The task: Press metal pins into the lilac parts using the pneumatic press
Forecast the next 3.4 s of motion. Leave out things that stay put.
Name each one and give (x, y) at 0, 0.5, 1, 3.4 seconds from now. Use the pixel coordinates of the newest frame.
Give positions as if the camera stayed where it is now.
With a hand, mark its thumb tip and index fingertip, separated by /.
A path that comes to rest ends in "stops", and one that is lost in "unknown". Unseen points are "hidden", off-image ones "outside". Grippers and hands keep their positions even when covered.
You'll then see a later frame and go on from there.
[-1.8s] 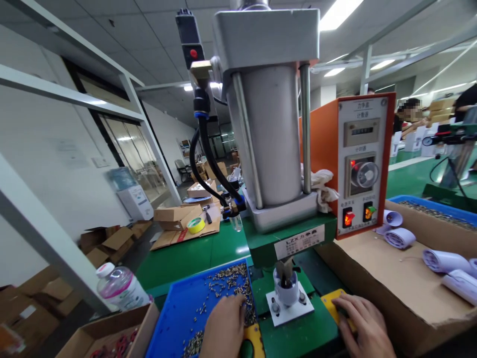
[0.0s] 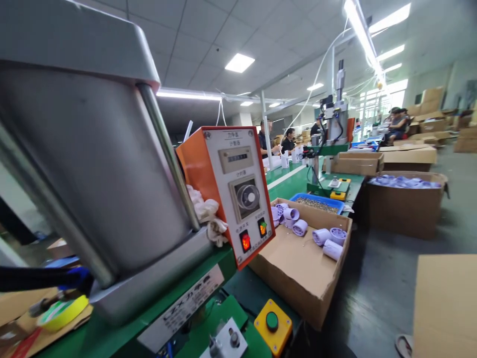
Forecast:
lilac plastic cylinder part: (291, 215) (287, 217) (244, 309) (213, 347)
right hand: (250, 256)/(247, 251) (285, 218)/(285, 212) (249, 296)/(240, 279) outside/(207, 316)

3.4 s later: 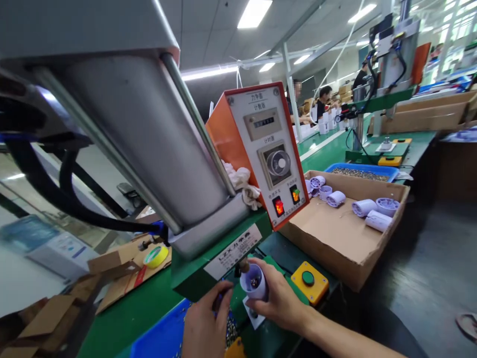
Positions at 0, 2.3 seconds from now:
lilac plastic cylinder part: (254, 282) (261, 290)
right hand: (252, 304)/(247, 262) (310, 295)/(304, 288)

